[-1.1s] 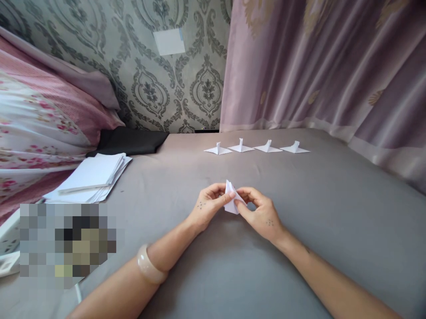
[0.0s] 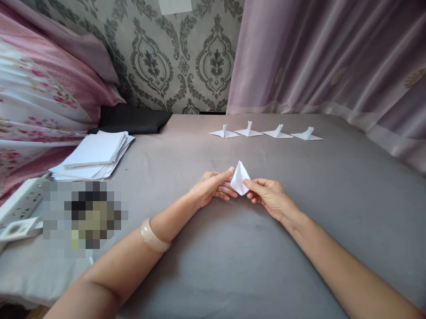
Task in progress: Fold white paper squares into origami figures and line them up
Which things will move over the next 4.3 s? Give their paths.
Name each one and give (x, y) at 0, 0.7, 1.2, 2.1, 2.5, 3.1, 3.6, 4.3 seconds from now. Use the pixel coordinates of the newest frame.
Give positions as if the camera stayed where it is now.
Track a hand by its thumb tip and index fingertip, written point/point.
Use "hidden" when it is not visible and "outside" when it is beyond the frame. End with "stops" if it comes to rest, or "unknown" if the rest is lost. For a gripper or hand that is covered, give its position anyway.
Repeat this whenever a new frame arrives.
left hand: (236, 169)/(236, 183) (238, 183)/(235, 184) (232, 165)/(236, 183) (232, 183)/(229, 186) (231, 189)/(239, 194) (235, 191)/(237, 190) (212, 170)/(215, 171) (229, 188)/(238, 188)
right hand: (242, 181)/(243, 188) (246, 178)/(243, 188) (245, 184)/(245, 189) (240, 186)/(247, 194) (245, 185)/(240, 185) (243, 187)/(236, 187) (245, 197)/(228, 187) (249, 207)/(231, 192)

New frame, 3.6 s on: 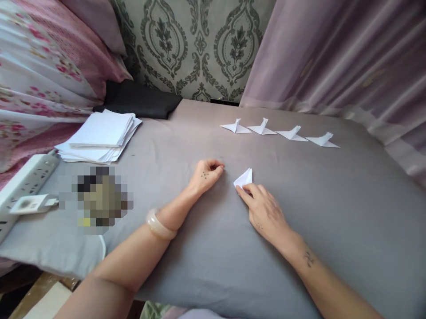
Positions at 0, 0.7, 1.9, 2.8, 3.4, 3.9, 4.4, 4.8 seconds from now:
white folded origami paper: (245, 179) (247, 177) (247, 176) (254, 177) (245, 182) stops
left hand: (222, 167)/(225, 168) (238, 187)/(246, 189) (243, 185)/(241, 189) (253, 184)/(247, 185) (236, 169)/(237, 177) (239, 180)/(241, 181) (239, 187)/(241, 180) (239, 187)/(239, 187)
right hand: (252, 198)/(236, 186) (256, 209)/(239, 192) (266, 169)/(257, 166) (260, 181)/(253, 183) (254, 183)/(252, 190) (251, 188)/(253, 185) (252, 189)/(252, 184) (258, 187)/(252, 186)

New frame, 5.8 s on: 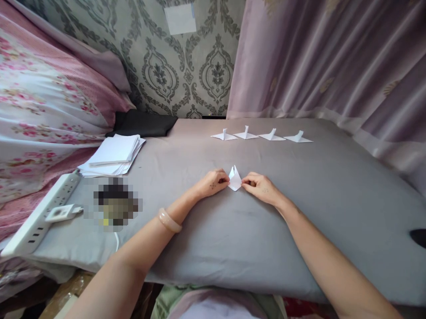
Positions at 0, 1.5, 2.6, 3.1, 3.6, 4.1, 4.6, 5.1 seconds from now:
white folded origami paper: (234, 179) (236, 181) (235, 182) (233, 178) (233, 178) (241, 166) (234, 170) (232, 171)
left hand: (228, 183)/(229, 185) (228, 183)/(235, 185) (227, 186)/(229, 187) (224, 185)/(225, 182) (225, 183)/(227, 181) (225, 174)/(225, 167) (232, 172)/(232, 172) (231, 174)/(229, 171)
right hand: (243, 185)/(240, 186) (253, 194)/(239, 186) (254, 193)/(241, 185) (243, 186)/(240, 184) (237, 181)/(242, 184) (244, 168)/(246, 172) (236, 175)/(236, 176) (247, 168)/(245, 172)

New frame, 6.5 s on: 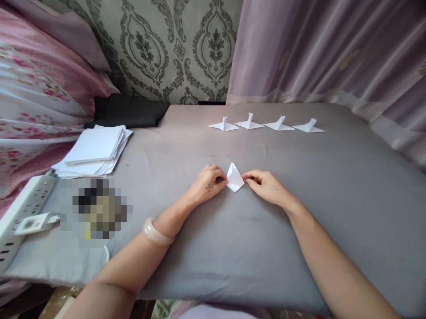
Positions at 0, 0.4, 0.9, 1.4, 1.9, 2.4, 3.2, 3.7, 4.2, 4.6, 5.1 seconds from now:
white folded origami paper: (234, 178) (234, 179) (234, 178) (234, 182) (234, 182) (234, 182) (234, 163) (247, 168) (243, 177) (240, 176) (243, 178)
left hand: (226, 182)/(227, 183) (227, 182)/(227, 183) (227, 181)/(229, 185) (224, 185)/(227, 189) (230, 182)/(225, 186) (231, 182)/(225, 176) (232, 164)/(225, 165) (236, 164)/(239, 172) (239, 169)/(237, 171) (237, 168)/(238, 170) (245, 176)/(243, 177)
right hand: (247, 181)/(240, 181) (244, 184)/(242, 184) (245, 184)/(240, 187) (250, 190)/(238, 189) (236, 182)/(244, 190) (241, 182)/(248, 181) (255, 174)/(254, 163) (253, 176)/(253, 173) (255, 172)/(249, 173) (249, 180)/(245, 175) (247, 177)/(252, 182)

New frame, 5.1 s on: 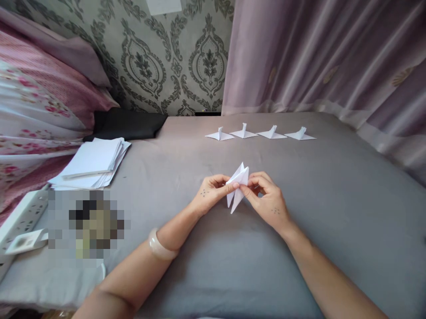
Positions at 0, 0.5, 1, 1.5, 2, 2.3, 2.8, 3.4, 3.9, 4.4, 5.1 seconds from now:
white folded origami paper: (238, 186) (236, 177) (241, 178) (244, 179) (245, 183) (246, 184) (239, 188) (241, 192) (237, 191) (238, 190) (243, 181)
left hand: (240, 184)/(238, 185) (234, 179)/(233, 175) (241, 186)/(240, 180) (237, 184)/(242, 177) (238, 187)/(242, 181) (238, 186)/(240, 183) (241, 190)/(236, 187) (242, 193)/(240, 184) (242, 188)/(238, 185) (240, 187)/(234, 173) (238, 186)/(235, 186)
right hand: (242, 186)/(247, 190) (250, 184)/(252, 181) (247, 183)/(252, 179) (249, 180)/(248, 176) (251, 182)/(245, 182) (252, 181)/(246, 181) (245, 185)/(241, 185) (243, 184)/(241, 187) (239, 189)/(238, 186) (242, 185)/(241, 186) (245, 180)/(246, 178)

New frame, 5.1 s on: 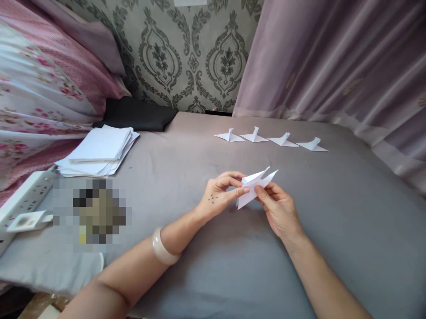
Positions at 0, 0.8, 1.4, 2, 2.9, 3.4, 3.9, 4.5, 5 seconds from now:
white folded origami paper: (254, 187) (248, 194) (250, 190) (250, 191) (237, 188) (236, 188) (241, 183) (249, 198) (250, 207)
left hand: (250, 192)/(246, 191) (253, 194)/(250, 185) (251, 192)/(252, 191) (252, 193)/(251, 193) (244, 184)/(241, 186) (242, 185)/(237, 187) (245, 183)/(244, 187) (255, 197)/(256, 196) (258, 206)/(258, 206)
right hand: (257, 186)/(256, 185) (252, 191)/(253, 190) (261, 196)/(265, 196) (262, 194)/(262, 195) (241, 199)/(240, 201) (238, 200)/(242, 206) (237, 199)/(243, 196) (258, 199)/(259, 199) (260, 201)/(260, 202)

